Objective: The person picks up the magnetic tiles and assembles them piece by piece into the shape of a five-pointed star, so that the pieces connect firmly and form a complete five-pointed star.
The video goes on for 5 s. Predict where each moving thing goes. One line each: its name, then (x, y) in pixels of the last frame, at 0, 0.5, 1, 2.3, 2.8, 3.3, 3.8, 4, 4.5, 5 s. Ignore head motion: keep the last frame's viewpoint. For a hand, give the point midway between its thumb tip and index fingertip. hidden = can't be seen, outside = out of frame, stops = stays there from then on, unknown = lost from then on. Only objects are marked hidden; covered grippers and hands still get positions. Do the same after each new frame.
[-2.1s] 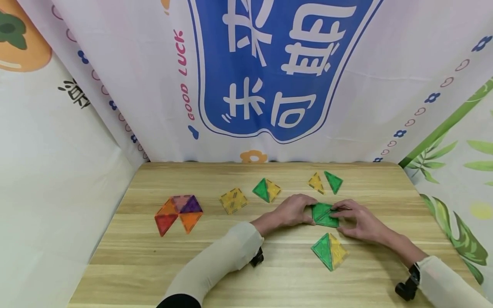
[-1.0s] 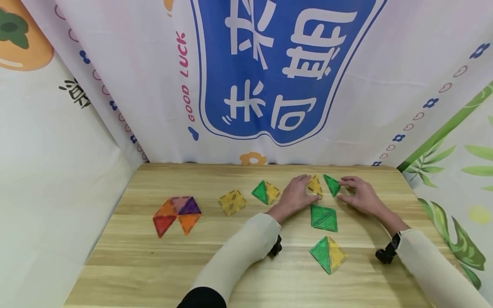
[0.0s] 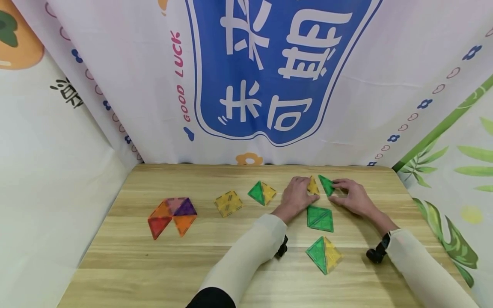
multicolored five-triangle tile assembly: (173, 214) (173, 214) (173, 214) (173, 214) (173, 214) (173, 214) (167, 217) (170, 221) (187, 240) (223, 249)
left hand: (308, 187) (307, 189) (303, 189) (227, 197) (186, 202) (163, 205) (164, 210) (167, 215) (184, 230) (210, 243)
right hand: (323, 192) (318, 194) (317, 193) (254, 219) (216, 235) (186, 235) (179, 231) (182, 235) (201, 253) (235, 258)

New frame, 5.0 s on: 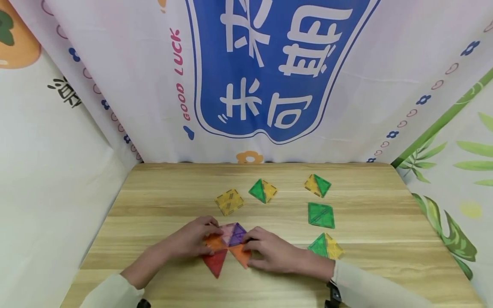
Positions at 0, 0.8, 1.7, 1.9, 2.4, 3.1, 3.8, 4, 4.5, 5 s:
multicolored five-triangle tile assembly: (228, 246) (262, 237) (267, 234) stops
left hand: (212, 242) (240, 246) (258, 223) (259, 225) (252, 231) (246, 236) (251, 228) (251, 229) stops
right hand: (237, 257) (262, 229) (267, 254) (268, 256) (271, 251) (274, 238) (275, 229) stops

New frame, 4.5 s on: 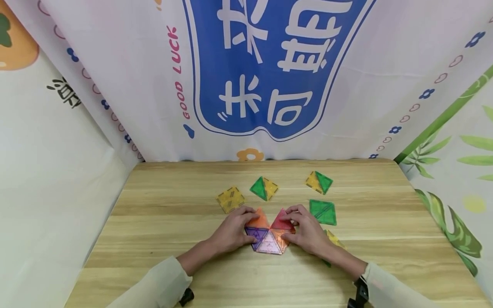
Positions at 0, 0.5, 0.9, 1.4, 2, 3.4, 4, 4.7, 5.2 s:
left hand: (252, 227) (253, 230) (251, 229) (249, 228) (254, 230) (237, 213) (214, 194) (218, 199) (218, 202)
right hand: (274, 228) (274, 229) (275, 228) (277, 227) (273, 229) (255, 207) (236, 198) stops

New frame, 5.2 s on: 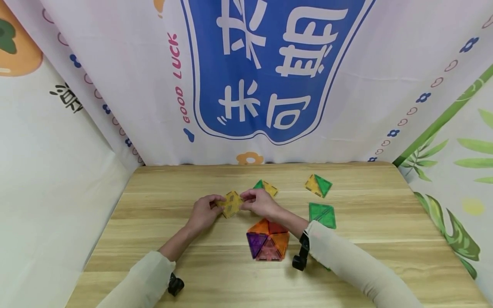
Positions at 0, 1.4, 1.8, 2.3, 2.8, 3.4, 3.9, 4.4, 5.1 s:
yellow magnetic tile pair: (231, 204) (251, 210) (257, 216) (257, 217) (257, 220) (258, 221) (251, 229) (246, 236) (245, 236)
left hand: (218, 205) (237, 209) (244, 218) (243, 220) (239, 214) (254, 217) (244, 225) (238, 230) (242, 190)
right hand: (233, 202) (252, 205) (256, 210) (255, 212) (259, 211) (269, 236) (266, 236) (266, 230) (263, 193)

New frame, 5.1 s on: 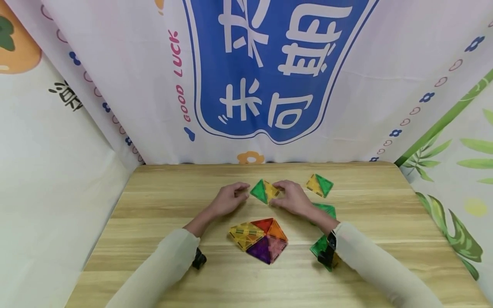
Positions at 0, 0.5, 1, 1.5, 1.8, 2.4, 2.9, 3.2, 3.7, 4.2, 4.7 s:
multicolored five-triangle tile assembly: (267, 240) (267, 240) (267, 240) (267, 240) (267, 240) (267, 240) (267, 240) (267, 240) (267, 240) (266, 240) (261, 231)
green and yellow magnetic tile pair: (264, 192) (264, 191) (264, 194) (265, 199) (264, 203) (262, 212) (262, 216) (262, 218) (261, 218) (259, 219) (242, 219)
left hand: (243, 190) (249, 190) (250, 193) (251, 196) (249, 201) (247, 211) (247, 215) (247, 217) (255, 208) (254, 215) (233, 214)
right hand: (264, 193) (262, 193) (261, 197) (263, 197) (263, 200) (262, 209) (261, 212) (261, 215) (264, 237) (264, 242) (262, 226)

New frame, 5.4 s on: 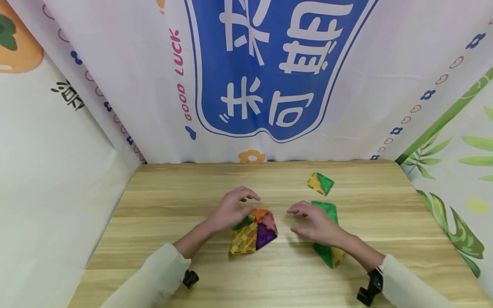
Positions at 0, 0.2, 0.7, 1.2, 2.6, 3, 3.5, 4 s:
green and yellow magnetic tile pair: (329, 254) (329, 254) (329, 254) (335, 246) (325, 244) (306, 228) (280, 207) (262, 199)
left hand: (252, 205) (273, 209) (304, 227) (311, 239) (303, 240) (285, 224) (259, 203) (246, 195)
right hand: (281, 221) (296, 222) (323, 233) (328, 247) (319, 244) (302, 227) (274, 207) (260, 200)

